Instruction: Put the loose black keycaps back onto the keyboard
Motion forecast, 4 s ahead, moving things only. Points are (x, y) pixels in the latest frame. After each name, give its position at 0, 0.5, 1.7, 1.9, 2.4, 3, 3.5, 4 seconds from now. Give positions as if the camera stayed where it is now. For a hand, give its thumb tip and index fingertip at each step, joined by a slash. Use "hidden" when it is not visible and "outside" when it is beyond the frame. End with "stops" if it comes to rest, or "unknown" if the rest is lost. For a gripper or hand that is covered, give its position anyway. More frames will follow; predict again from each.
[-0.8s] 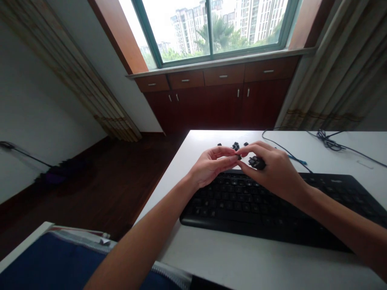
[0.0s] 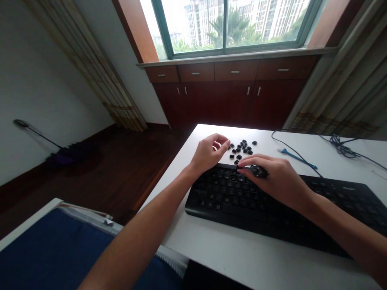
black handheld tool: (259, 172) (250, 183) (276, 124) (267, 139) (251, 155) (266, 146) (288, 145) (290, 145)
black keycap: (238, 168) (232, 178) hidden hidden hidden hidden hidden hidden
black keycap: hidden hidden hidden hidden hidden (251, 149) (265, 136) (265, 137)
left hand: (233, 144)/(231, 144) (231, 151)/(228, 154) (229, 147)/(226, 150) (233, 154)/(230, 153) (236, 154)/(239, 149) (236, 152)/(237, 150) (236, 154)/(235, 152) (234, 150)/(237, 149)
right hand: (244, 171)/(239, 168) (242, 182)/(234, 182) (248, 121)/(263, 141) (252, 138)/(255, 144) (243, 159)/(244, 157) (252, 152)/(255, 154) (267, 132)/(258, 136) (268, 133)/(257, 132)

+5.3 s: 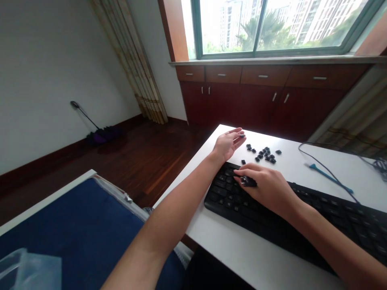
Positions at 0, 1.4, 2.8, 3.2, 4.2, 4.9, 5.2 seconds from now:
black handheld tool: (249, 181) (262, 164) (252, 182) (249, 181) (285, 149) (287, 156) (288, 163)
black keycap: (235, 174) (239, 162) (233, 175) (232, 176) hidden hidden hidden
black keycap: (244, 136) (240, 134) (238, 134) (238, 134) (251, 139) (266, 150) (264, 154)
left hand: (240, 135)/(240, 129) (238, 132)/(237, 128) (237, 131)/(236, 128) (237, 132)/(236, 128) (247, 137)/(249, 128) (262, 148)/(265, 139) (261, 151)/(264, 144)
right hand: (239, 179)/(234, 175) (239, 167)/(239, 162) (243, 181)/(236, 179) (236, 178)/(237, 178) (261, 142)/(264, 143) (266, 155)/(266, 147) (264, 161)/(260, 148)

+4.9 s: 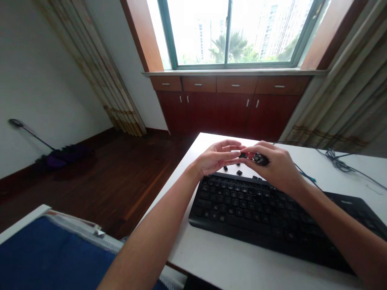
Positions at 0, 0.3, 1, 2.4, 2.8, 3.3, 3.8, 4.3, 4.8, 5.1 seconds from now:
black handheld tool: (261, 160) (262, 166) (261, 163) (221, 188) (219, 188) (218, 189) (220, 184) (217, 185) (219, 148) (208, 154)
black keycap: (243, 155) (241, 160) (235, 157) (205, 180) (203, 181) (203, 182) (204, 182) (202, 180) hidden hidden
left hand: (239, 154)/(241, 145) (238, 158)/(241, 150) (234, 145)/(237, 147) (223, 158)/(224, 158) (223, 158)/(223, 158) (223, 158)/(224, 158) (224, 158)/(224, 158) (224, 158)/(224, 158) (201, 135)/(204, 138) (201, 135)/(203, 137)
right hand: (244, 161)/(242, 153) (242, 167)/(237, 155) (238, 165)/(237, 157) (213, 186)/(207, 183) (211, 186)/(204, 184) (209, 188)/(206, 188) (210, 184)/(205, 182) (209, 185)/(205, 185) (193, 146)/(212, 168) (185, 151)/(204, 170)

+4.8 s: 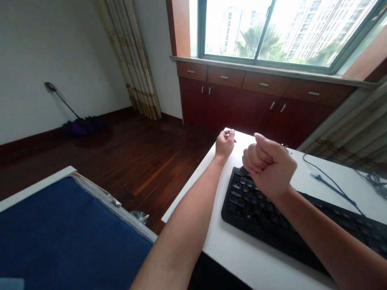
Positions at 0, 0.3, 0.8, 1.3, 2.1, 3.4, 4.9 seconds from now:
black handheld tool: (284, 148) (263, 152) (302, 164) (284, 167) (287, 166) (301, 158) (305, 155)
left hand: (233, 130)/(233, 133) (234, 130)/(233, 133) (266, 161)/(257, 157) (267, 169)/(263, 159) (267, 168)/(270, 169) (267, 144)/(274, 142) (273, 149)/(271, 146)
right hand: (251, 140)/(265, 167) (238, 144)/(252, 168) (287, 165)/(288, 164) (277, 168)/(273, 160) (279, 172)/(280, 171) (289, 163)/(286, 160) (293, 159)/(284, 153)

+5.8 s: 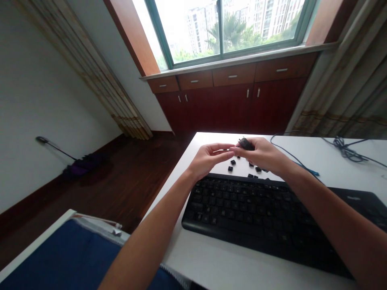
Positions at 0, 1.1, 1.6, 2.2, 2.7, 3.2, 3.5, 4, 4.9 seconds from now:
black handheld tool: (246, 144) (257, 140) (285, 158) (253, 184) (254, 186) (259, 182) (261, 172) (258, 143) (255, 161)
black keycap: (232, 150) (239, 141) (260, 154) (234, 178) (233, 178) (235, 178) hidden hidden hidden
left hand: (234, 154)/(236, 146) (225, 146)/(227, 146) (230, 169)/(234, 169) (229, 181)/(236, 181) (229, 181)/(234, 181) (228, 183)/(234, 178) (227, 174)/(232, 173) (206, 147)/(209, 150) (213, 152)/(213, 154)
right hand: (232, 150)/(239, 156) (241, 144)/(244, 144) (265, 161)/(257, 155) (247, 185)/(239, 183) (246, 186)/(239, 183) (248, 183)/(243, 180) (252, 174)/(249, 172) (229, 141)/(248, 165) (247, 166)/(248, 166)

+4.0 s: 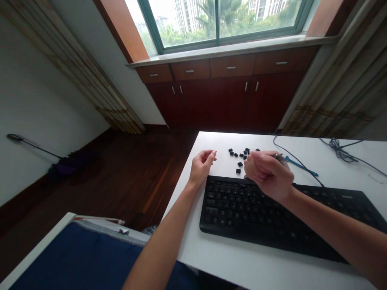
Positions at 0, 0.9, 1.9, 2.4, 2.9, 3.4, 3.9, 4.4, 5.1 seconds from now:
black handheld tool: (279, 158) (263, 164) (316, 183) (306, 185) (304, 181) (303, 183) (285, 189) stops
black keycap: hidden hidden (284, 179) (276, 182) (277, 180) (279, 180) (268, 186) stops
left hand: (216, 152)/(217, 152) (223, 156)/(222, 156) (281, 187)/(282, 177) (278, 189)/(273, 180) (274, 187)/(281, 176) (270, 186)/(274, 179) (220, 152)/(218, 149) (222, 155)/(222, 151) (223, 155)/(223, 152)
right hand: (251, 155)/(268, 176) (255, 168)/(255, 168) (290, 187)/(282, 177) (283, 189)/(270, 176) (285, 184)/(273, 176) (284, 185)/(276, 178) (275, 188)/(268, 186) (273, 189)/(270, 187) (273, 191)/(270, 188)

